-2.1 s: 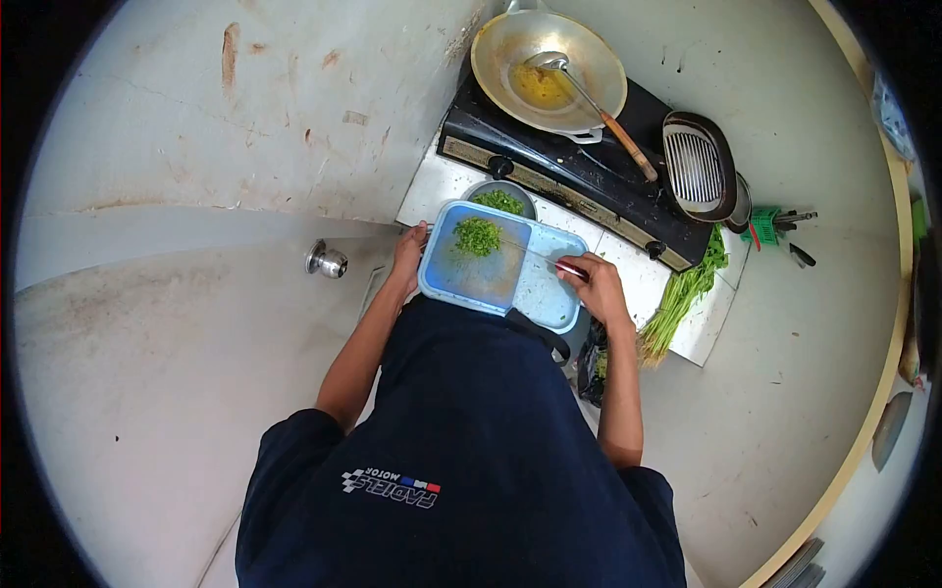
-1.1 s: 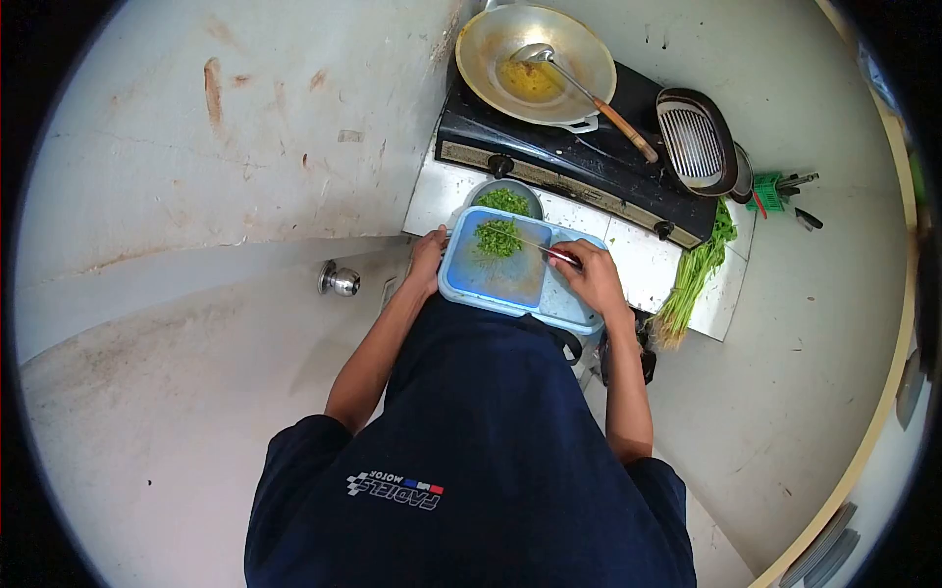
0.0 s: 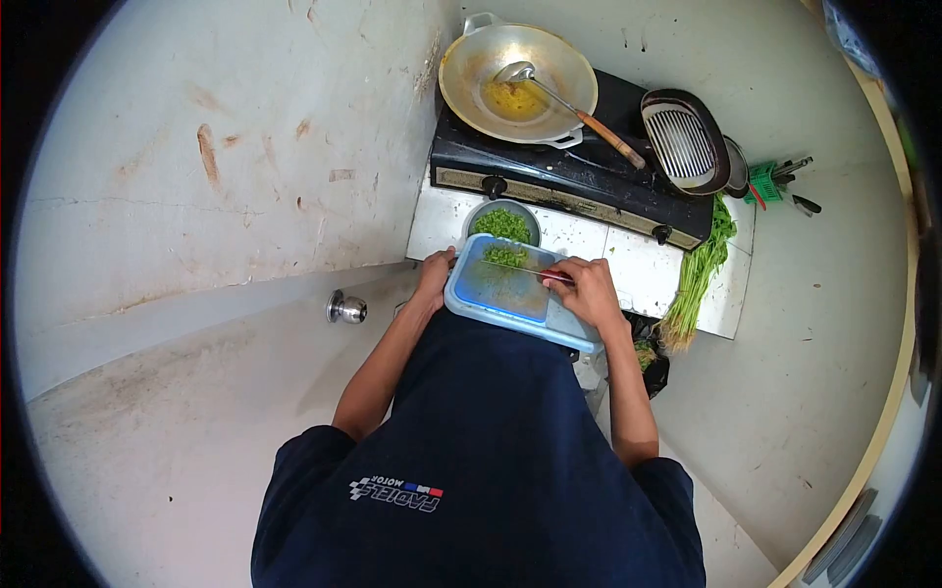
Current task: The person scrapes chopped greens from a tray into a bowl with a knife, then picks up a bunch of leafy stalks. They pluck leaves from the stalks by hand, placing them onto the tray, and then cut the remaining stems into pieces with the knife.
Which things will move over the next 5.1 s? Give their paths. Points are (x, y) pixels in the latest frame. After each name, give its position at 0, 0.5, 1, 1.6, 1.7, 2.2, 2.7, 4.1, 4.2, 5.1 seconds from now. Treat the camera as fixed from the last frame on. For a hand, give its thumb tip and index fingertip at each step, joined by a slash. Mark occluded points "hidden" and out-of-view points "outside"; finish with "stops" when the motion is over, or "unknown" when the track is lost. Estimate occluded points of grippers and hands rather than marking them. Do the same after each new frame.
red-handled knife: (531, 272) (532, 261) (540, 254) (524, 269) (530, 261) (548, 257) (546, 256) (621, 234) stops
pile of chopped greens: (505, 256) (501, 247) (502, 228) stops
left hand: (451, 247)/(463, 255) (450, 247)/(462, 255) (451, 248)/(462, 254) (452, 248)/(467, 256) (453, 249)/(467, 256) (449, 248)/(464, 256) (447, 249)/(460, 257) (433, 263)/(449, 267) (438, 266)/(453, 269) (442, 272)/(459, 274)
right hand: (550, 282)/(557, 274) (548, 273)/(552, 265) (554, 265)/(557, 258) (541, 273)/(538, 262) (543, 271)/(541, 258) (561, 271)/(563, 260) (558, 274)/(561, 262) (644, 230)/(637, 224) (634, 229)/(626, 224) (632, 231)/(624, 225)

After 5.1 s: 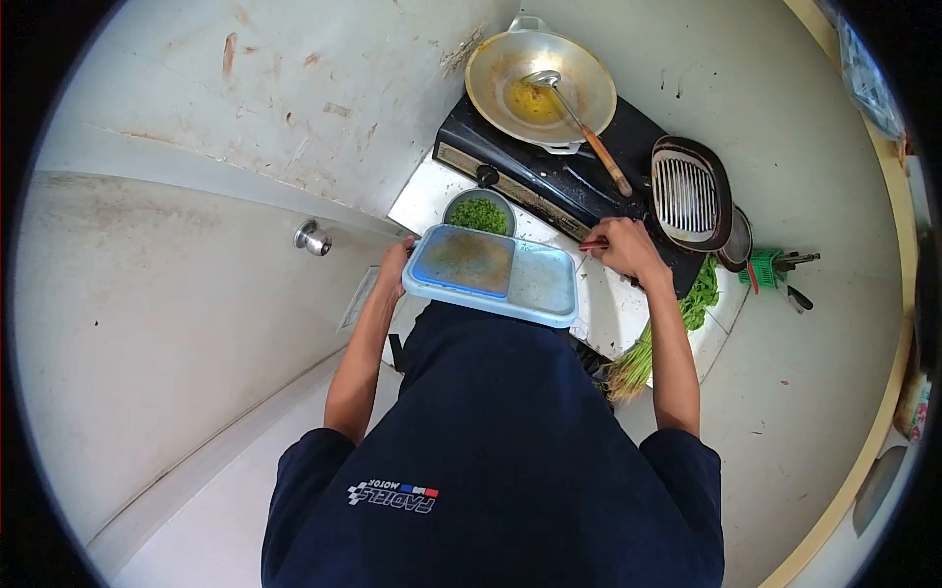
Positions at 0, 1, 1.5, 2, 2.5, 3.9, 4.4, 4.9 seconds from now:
light blue cutting tray: (492, 275) (488, 272) (489, 273) (502, 279) (514, 280) (495, 277) (483, 276) (490, 287)
red-handled knife: (580, 247) (560, 232) (550, 224) (562, 238) (524, 229) (499, 220) (500, 212) (528, 244)
left hand: (410, 237)/(426, 245) (401, 242)/(417, 248) (407, 239)/(420, 247) (423, 236)/(436, 245) (438, 233)/(453, 241) (429, 219)/(440, 229) (420, 211)/(429, 223) (437, 214)/(447, 226)
right hand: (598, 252)/(592, 245) (580, 235)/(578, 227) (567, 231)/(564, 222) (576, 245)/(575, 237) (541, 238)/(541, 230) (510, 230)/(513, 223) (515, 224)/(515, 220) (544, 256)/(541, 249)

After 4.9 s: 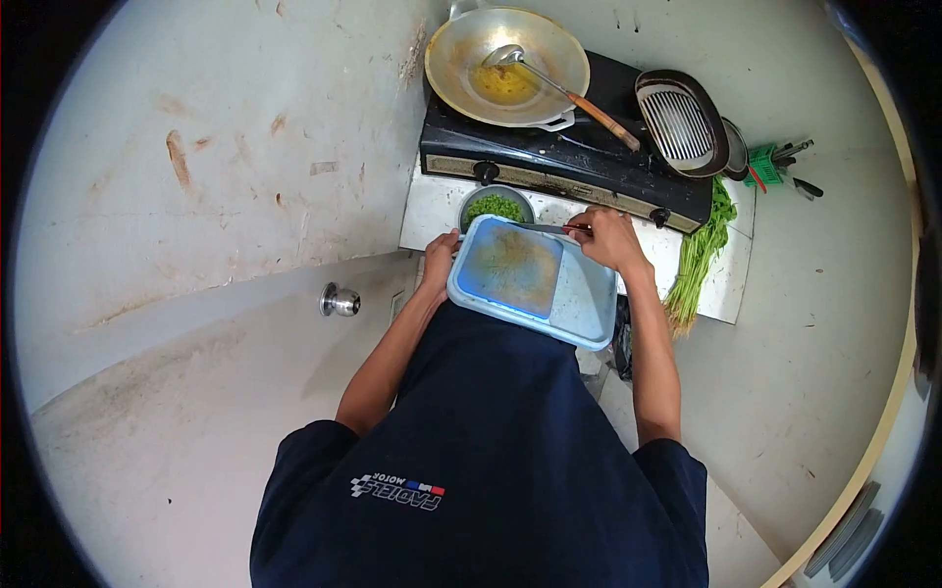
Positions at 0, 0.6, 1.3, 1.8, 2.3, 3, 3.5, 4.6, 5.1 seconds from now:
light blue cutting tray: (533, 281) (529, 280) (524, 273) (523, 275) (544, 256) (628, 276) (616, 255) stops
red-handled knife: (559, 229) (524, 221) (515, 218) (527, 227) (653, 254) (694, 294) (684, 270) (649, 276) (610, 241)
left hand: (454, 230)/(466, 236) (453, 230)/(465, 237) (443, 226)/(456, 234) (444, 226)/(453, 231) (458, 212)/(469, 223) (592, 239)/(579, 241) (565, 232)/(546, 223) (624, 262)/(618, 244) (573, 231)/(569, 224)
right hand: (579, 236)/(573, 229) (546, 232)/(542, 225) (533, 233)/(531, 225) (541, 240)/(541, 233) (636, 268)/(641, 275) (681, 306)/(685, 310) (674, 282)/(680, 281) (660, 288)/(655, 283) (646, 249)/(641, 243)

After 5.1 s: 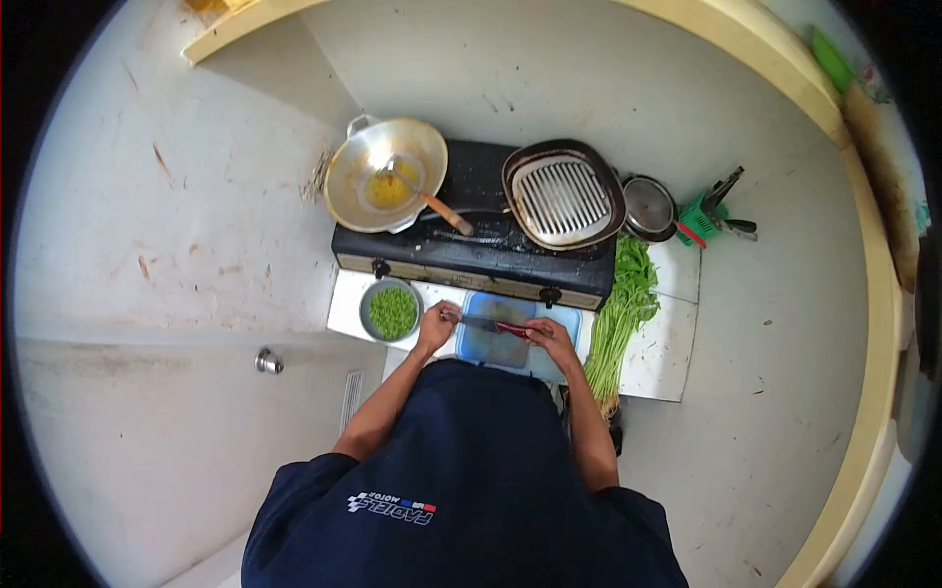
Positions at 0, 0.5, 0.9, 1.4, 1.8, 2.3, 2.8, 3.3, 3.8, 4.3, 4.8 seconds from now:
red-handled knife: (493, 325) (501, 308) stops
left hand: (458, 317)/(456, 310) (458, 294)/(462, 295) (457, 294)/(455, 291) (457, 303)/(455, 294) (510, 335)/(515, 338) (578, 364)/(577, 368) (607, 373)/(611, 369) (605, 368)/(603, 357) (613, 365)/(602, 345) (598, 362)/(594, 344) (602, 365)/(602, 359)
right hand: (527, 330)/(526, 324) (535, 318)/(536, 310) (529, 317)/(543, 308) (532, 368)/(545, 359) (544, 410)/(552, 403) (605, 418)/(606, 415) (605, 394)/(615, 387) (599, 389)/(606, 382) (604, 396)/(608, 387) (610, 391)/(612, 387) (616, 384)/(616, 380)

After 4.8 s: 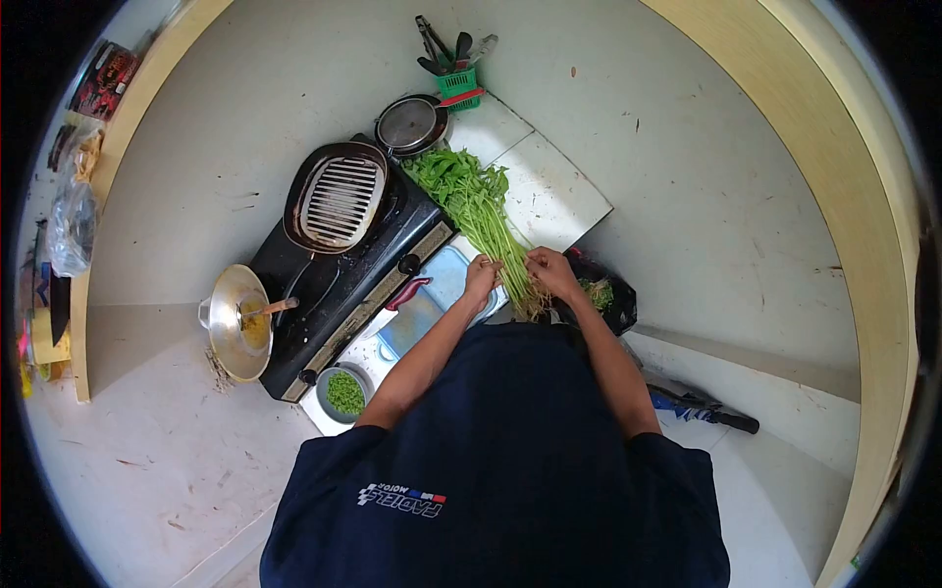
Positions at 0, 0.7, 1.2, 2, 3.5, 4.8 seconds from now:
long leafy stalk: hidden hidden hidden (500, 214) (498, 219) (366, 258)
left hand: (501, 262)/(498, 257) (511, 269)/(512, 236) (510, 275)/(509, 250) (509, 268)/(504, 248) (463, 153)/(468, 149) (396, 280)/(396, 265)
right hand: (527, 262)/(527, 258) (528, 265)/(531, 257) (523, 270)/(529, 256) (523, 236)/(516, 231) (552, 280)/(540, 267) (479, 307)/(469, 298)

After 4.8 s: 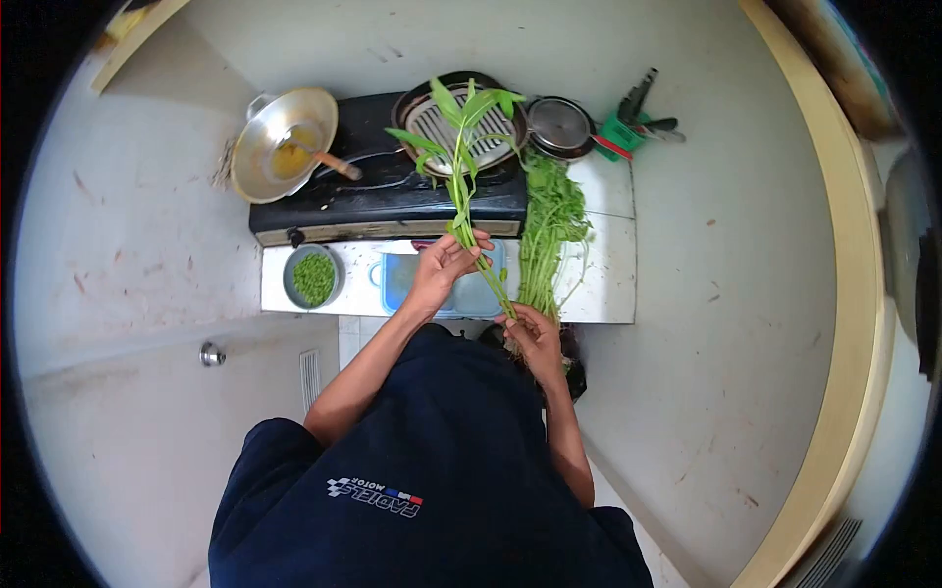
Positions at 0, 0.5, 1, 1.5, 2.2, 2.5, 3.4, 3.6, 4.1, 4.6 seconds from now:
long leafy stalk: (462, 206) (344, 232) (322, 285) (294, 267) (300, 267) (297, 265) (278, 248) (270, 248) (235, 223) (293, 206)
left hand: (477, 250)/(485, 237) (373, 264)/(377, 250) (325, 284)/(326, 279) (294, 268)/(295, 264) (301, 268)/(305, 265) (302, 272)/(305, 267) (298, 270)/(303, 270) (298, 286)/(296, 291) (276, 245)/(284, 234) (317, 249)/(325, 243)
right hand: (508, 322)/(505, 307) (419, 294)/(416, 286) (385, 288)/(386, 281) (347, 269)/(347, 264) (350, 266)/(353, 263) (347, 260)/(350, 257) (331, 253)/(331, 247) (321, 254)/(321, 248) (289, 243)/(291, 235) (334, 258)/(335, 251)

